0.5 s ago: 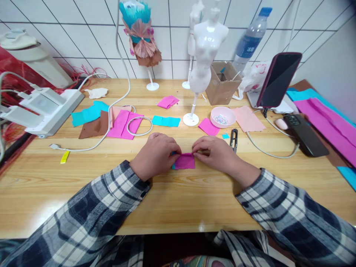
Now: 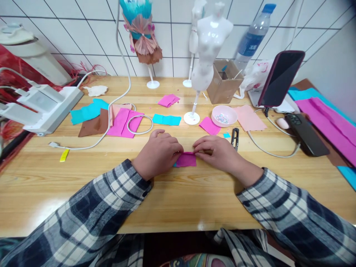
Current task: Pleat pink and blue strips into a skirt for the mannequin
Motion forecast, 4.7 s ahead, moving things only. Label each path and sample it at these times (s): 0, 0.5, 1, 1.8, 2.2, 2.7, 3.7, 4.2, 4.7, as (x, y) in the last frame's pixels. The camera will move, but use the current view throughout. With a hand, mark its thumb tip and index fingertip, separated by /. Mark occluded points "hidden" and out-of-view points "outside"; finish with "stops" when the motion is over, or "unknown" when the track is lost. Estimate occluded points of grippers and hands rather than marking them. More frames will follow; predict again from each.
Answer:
layered pink and blue paper strip: (185, 160) (185, 160) (186, 160) (187, 160) (185, 161) (186, 161) (183, 151) (188, 146) (188, 146)
left hand: (179, 152)/(181, 155) (179, 153)/(179, 157) (180, 154)/(183, 156) (179, 159)/(184, 158) (172, 161)/(181, 158) (171, 161)/(177, 160) (180, 147)/(180, 149) (183, 146)/(182, 149) (183, 146)/(182, 149)
right hand: (196, 152)/(192, 154) (197, 156)/(194, 151) (195, 155)/(193, 152) (197, 158)/(189, 153) (194, 159)/(191, 160) (197, 148)/(193, 146) (195, 150)/(193, 146) (193, 151)/(191, 144) (194, 149)/(193, 147)

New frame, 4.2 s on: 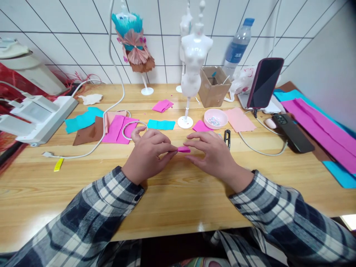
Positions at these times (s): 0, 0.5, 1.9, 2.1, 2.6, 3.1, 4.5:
right hand: (186, 154)/(185, 147) (188, 152)/(186, 150) (192, 155)/(190, 157) (193, 155)/(192, 156) (195, 154)/(196, 156) (188, 167)/(181, 151) (195, 154)/(195, 156)

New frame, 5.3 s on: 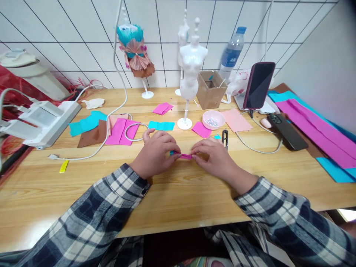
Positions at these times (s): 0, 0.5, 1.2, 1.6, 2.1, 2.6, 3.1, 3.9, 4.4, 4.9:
left hand: (180, 153)/(179, 155) (181, 156)/(178, 158) (180, 160)/(180, 160) (179, 158)/(179, 159) (178, 159)/(180, 158) (176, 157)/(178, 159) (174, 157)/(175, 163) (174, 169)/(179, 166) (178, 158)/(180, 159) (180, 151)/(179, 154)
right hand: (194, 156)/(191, 154) (192, 154)/(191, 155) (195, 155)/(192, 157) (192, 156)/(189, 155) (194, 153)/(191, 154) (195, 154)/(194, 156) (199, 159)/(193, 160) (202, 161)/(188, 156) (199, 153)/(193, 145) (195, 149)/(193, 146)

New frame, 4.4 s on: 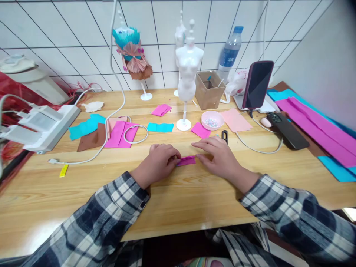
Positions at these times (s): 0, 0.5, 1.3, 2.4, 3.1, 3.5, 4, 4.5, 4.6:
thin white tape roll: (136, 134) (136, 134) (134, 134) (182, 141) (176, 145) (175, 146) (134, 131) (136, 134) (136, 134)
left hand: (177, 160)/(180, 160) (179, 153)/(179, 156) (139, 139)/(140, 139) (183, 158)/(190, 149) (183, 158)/(191, 152) (182, 159)/(186, 165) (146, 138)/(147, 138) (190, 152)/(189, 157) (192, 153)/(191, 157)
right hand: (198, 155)/(192, 146) (194, 150)/(192, 147) (207, 143)/(201, 136) (188, 150)/(188, 144) (189, 151)/(190, 149) (190, 156)/(186, 158) (192, 145)/(192, 149) (191, 147)/(190, 150) (190, 147)/(189, 151)

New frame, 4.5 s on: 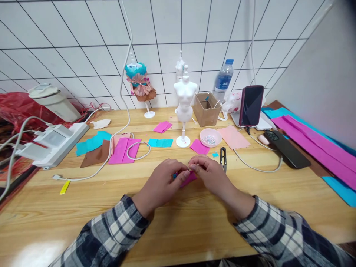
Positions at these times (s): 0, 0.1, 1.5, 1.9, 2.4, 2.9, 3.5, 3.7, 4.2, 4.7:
left hand: (189, 171)/(189, 175) (191, 172)/(191, 176) (185, 171)/(187, 179) (185, 177)/(186, 180) (184, 176)/(186, 182) (183, 178)/(187, 181) (176, 166)/(180, 170) (175, 165)/(180, 169) (176, 167)/(181, 170) (174, 165)/(179, 168)
right hand: (190, 165)/(189, 168) (190, 165)/(189, 169) (191, 171)/(187, 168) (189, 174)/(187, 175) (188, 173)/(189, 176) (194, 158)/(198, 160) (215, 102)/(209, 100) (216, 103)/(212, 98) (219, 100)/(218, 89) (225, 93)/(222, 86)

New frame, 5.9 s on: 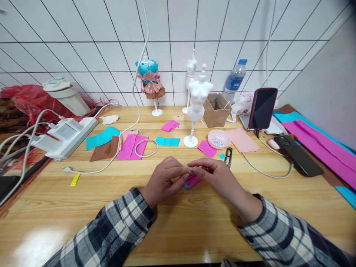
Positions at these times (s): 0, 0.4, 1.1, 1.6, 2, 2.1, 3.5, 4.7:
layered pink and blue paper strip: (193, 181) (193, 181) (193, 181) (193, 181) (193, 177) (194, 177) (188, 191) (186, 189)
left hand: (188, 176)/(193, 175) (189, 177)/(193, 178) (190, 176)/(190, 177) (189, 176)/(192, 171) (199, 178)/(194, 171) (199, 177)/(194, 173) (191, 190)/(193, 193) (195, 181)/(195, 185)
right hand: (191, 168)/(187, 166) (192, 171)/(194, 174) (193, 170)/(193, 173) (198, 162)/(196, 167) (209, 165)/(203, 163) (206, 167)/(201, 168) (205, 186)/(197, 190) (207, 183)/(195, 182)

